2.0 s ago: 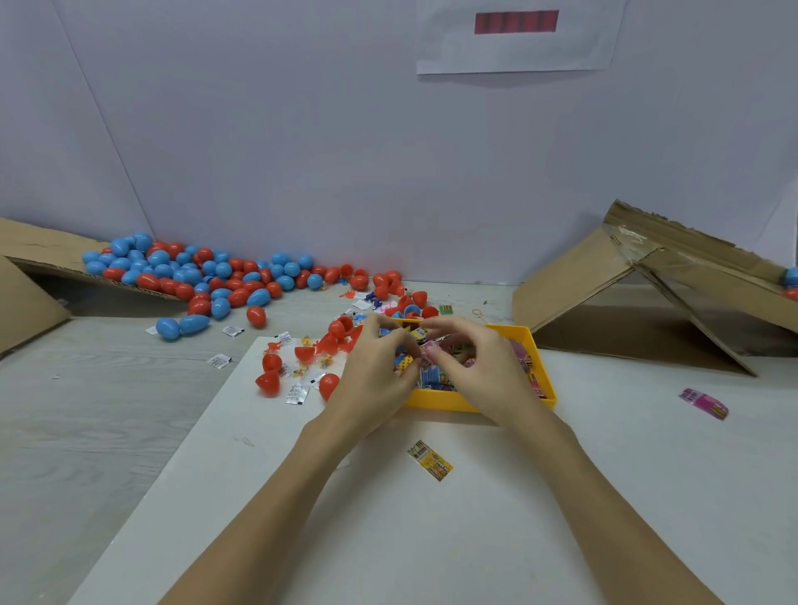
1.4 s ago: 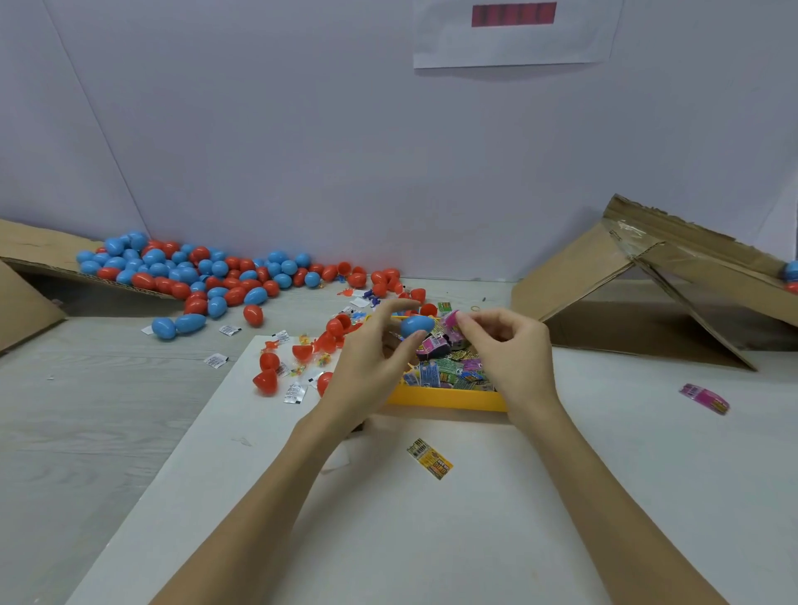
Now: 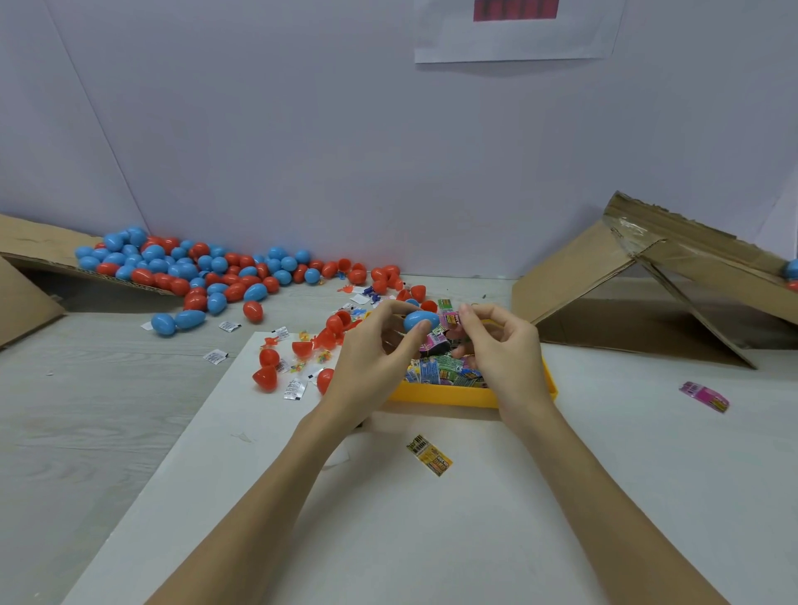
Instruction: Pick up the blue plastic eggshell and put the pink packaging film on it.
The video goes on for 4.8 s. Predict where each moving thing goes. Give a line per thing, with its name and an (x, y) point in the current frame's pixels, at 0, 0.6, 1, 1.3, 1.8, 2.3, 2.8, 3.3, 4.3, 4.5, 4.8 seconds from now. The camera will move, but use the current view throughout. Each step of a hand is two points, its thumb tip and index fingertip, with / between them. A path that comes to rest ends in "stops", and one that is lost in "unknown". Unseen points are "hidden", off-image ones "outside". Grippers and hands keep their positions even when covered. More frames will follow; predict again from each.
pink packaging film: (451, 323) (449, 322) (447, 320) (435, 320) (435, 309) (434, 310) (435, 308) (438, 314) (426, 327) stops
left hand: (426, 322)/(420, 310) (426, 323)/(420, 311) (425, 321)/(418, 310) (426, 323)/(418, 306) (426, 321)/(415, 308) (424, 320)/(417, 304) (426, 320)/(419, 301) (428, 320)/(422, 280) (407, 312)/(419, 296) (408, 312)/(421, 295) (410, 309)/(428, 301)
right hand: (465, 304)/(457, 311) (463, 305)/(448, 315) (464, 301)/(451, 309) (445, 314)/(439, 321) (440, 319)/(441, 301) (439, 317)/(439, 292) (440, 315)/(442, 290) (440, 310)/(433, 309) (428, 310)/(412, 332) stops

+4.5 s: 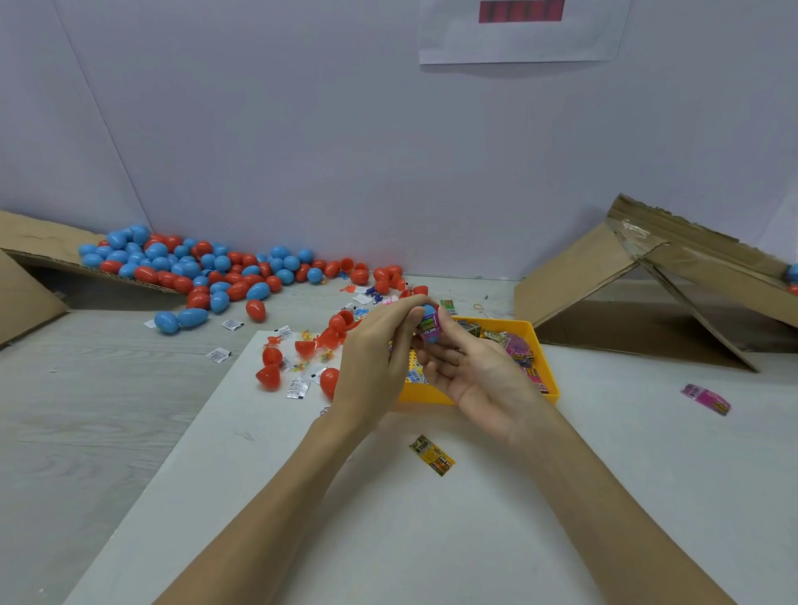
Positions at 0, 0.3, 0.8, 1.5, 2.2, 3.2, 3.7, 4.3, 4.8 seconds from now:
left hand: (412, 312)/(424, 296) (414, 310)/(432, 302) (413, 313)/(431, 306) (437, 349)/(440, 320) (434, 343)/(435, 313) (438, 348)/(435, 316) (425, 346)/(432, 312) (432, 325)/(430, 305) (430, 326)/(429, 303)
right hand: (433, 310)/(417, 334) (434, 311)/(416, 332) (435, 313)/(414, 332) (421, 332)/(425, 314) (426, 327)/(437, 307) (425, 326)/(438, 307) (423, 331)/(437, 305) (465, 308)/(452, 301) (454, 313)/(448, 293)

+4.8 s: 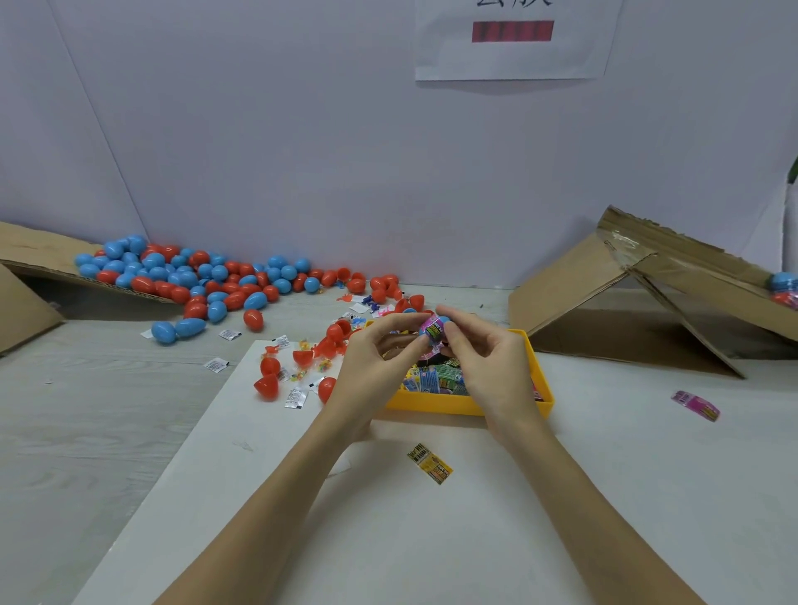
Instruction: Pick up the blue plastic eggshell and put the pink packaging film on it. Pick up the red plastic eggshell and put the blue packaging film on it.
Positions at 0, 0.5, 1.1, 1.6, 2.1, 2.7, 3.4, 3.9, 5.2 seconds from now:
blue plastic egg: (434, 329) (467, 308) hidden hidden hidden hidden hidden hidden hidden
pink packaging film: (433, 329) (475, 308) hidden hidden hidden hidden hidden hidden hidden
red plastic egg: (253, 319) (253, 319) (253, 319) (255, 320) (422, 347) (426, 344) (434, 342) (428, 347) (411, 336)
left hand: (427, 336)/(426, 313) (410, 348)/(410, 329) (415, 357)/(414, 344) (276, 316)/(258, 320) (434, 357)/(421, 357) (429, 358)/(418, 319) (430, 351)/(427, 332) (434, 356)/(432, 335) (415, 342)/(408, 321)
right hand: (450, 323)/(445, 303) (473, 314)/(473, 304) (469, 326)/(449, 334) (470, 330)/(450, 337) (458, 334)/(443, 339) (438, 344)/(435, 340) (447, 327)/(436, 333) (443, 334)/(434, 339) (438, 361)/(435, 345)

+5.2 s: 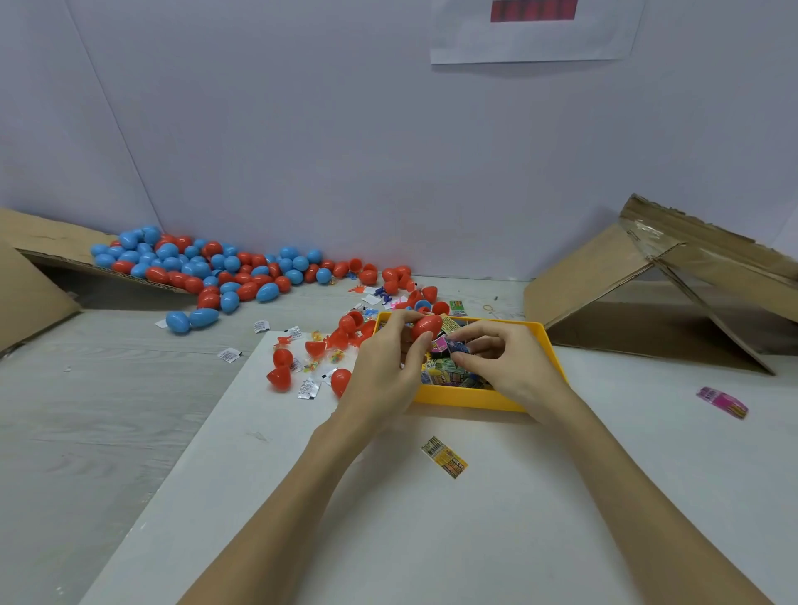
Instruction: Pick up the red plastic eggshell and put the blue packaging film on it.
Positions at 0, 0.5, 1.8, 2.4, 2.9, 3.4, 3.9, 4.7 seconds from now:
blue packaging film: (459, 348) (461, 336) (457, 337) (458, 336) (458, 336) (459, 336) (446, 328) (448, 319)
left hand: (429, 334)/(422, 312) (427, 333)/(420, 311) (439, 333)/(437, 320) (433, 343)/(433, 321) (433, 334)/(435, 318) (432, 334)/(432, 319) (434, 334)/(433, 306) (432, 332)/(429, 313)
right hand: (452, 353)/(450, 337) (456, 338)/(451, 343) (461, 330)/(451, 334) (465, 329)/(458, 329) (462, 324)/(453, 332) (465, 322)/(452, 331) (450, 332)/(445, 324) (450, 324)/(450, 308)

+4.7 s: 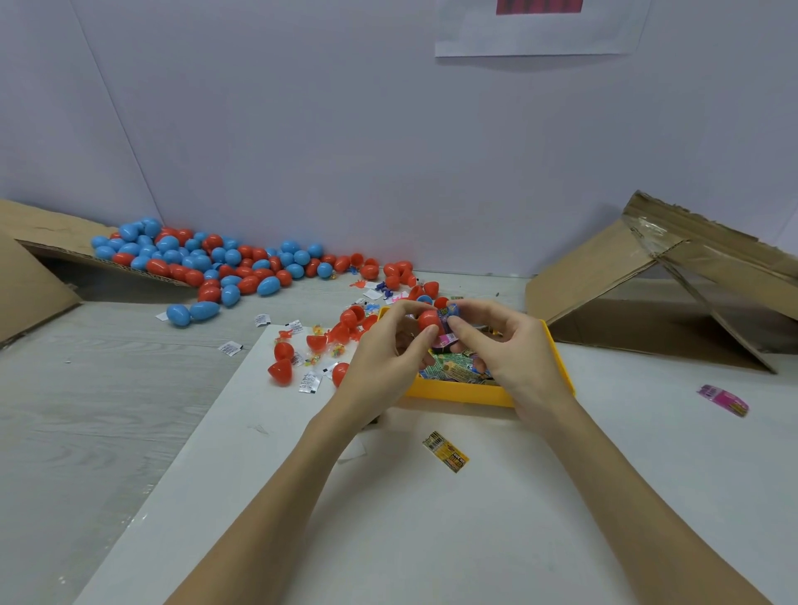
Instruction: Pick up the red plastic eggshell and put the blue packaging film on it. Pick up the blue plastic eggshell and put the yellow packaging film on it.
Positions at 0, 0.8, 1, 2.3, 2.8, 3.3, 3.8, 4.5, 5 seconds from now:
red plastic egg: (429, 322) (436, 326) (434, 326) (439, 326) (443, 317) (439, 322) (437, 334) outside outside
blue packaging film: (450, 314) (452, 319) (451, 318) (443, 323) (441, 321) (438, 319) (449, 339) hidden hidden
left hand: (434, 327)/(431, 308) (439, 333)/(439, 306) (439, 332)/(438, 305) (428, 311)/(445, 295) (424, 321)/(441, 290) (422, 318)/(427, 301) (436, 355)/(445, 321) (433, 349)/(428, 334) (391, 281)/(377, 272)
right hand: (453, 320)/(452, 303) (453, 317)/(454, 312) (448, 321)/(448, 314) (446, 306)/(426, 324) (449, 315)/(447, 303) (453, 317)/(444, 311) (427, 337)/(429, 328) (563, 255)/(517, 276) (497, 321)/(475, 331)

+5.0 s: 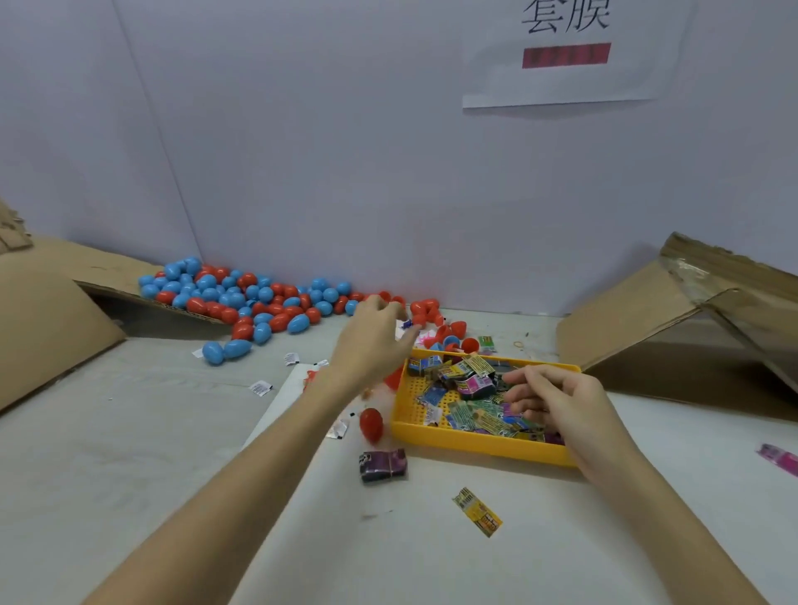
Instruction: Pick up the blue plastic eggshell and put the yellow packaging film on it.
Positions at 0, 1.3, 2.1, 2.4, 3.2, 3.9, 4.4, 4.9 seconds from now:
blue plastic egg: (298, 324) (508, 382) (499, 391) (491, 380) (458, 377) (471, 373) (477, 374) (475, 385)
left hand: (419, 324)/(404, 314) (519, 401)/(501, 364) (506, 400)/(499, 368) (495, 389)/(491, 357) (475, 371)/(469, 363) (480, 377)/(470, 348) (480, 377)/(477, 353) (483, 390)/(486, 356)
right hand: (529, 369)/(506, 379) (513, 367)/(499, 378) (511, 377)/(499, 374) (511, 383)/(497, 361) (516, 383)/(505, 380) (506, 392)/(510, 360) (514, 383)/(505, 380) (513, 378)/(497, 384)

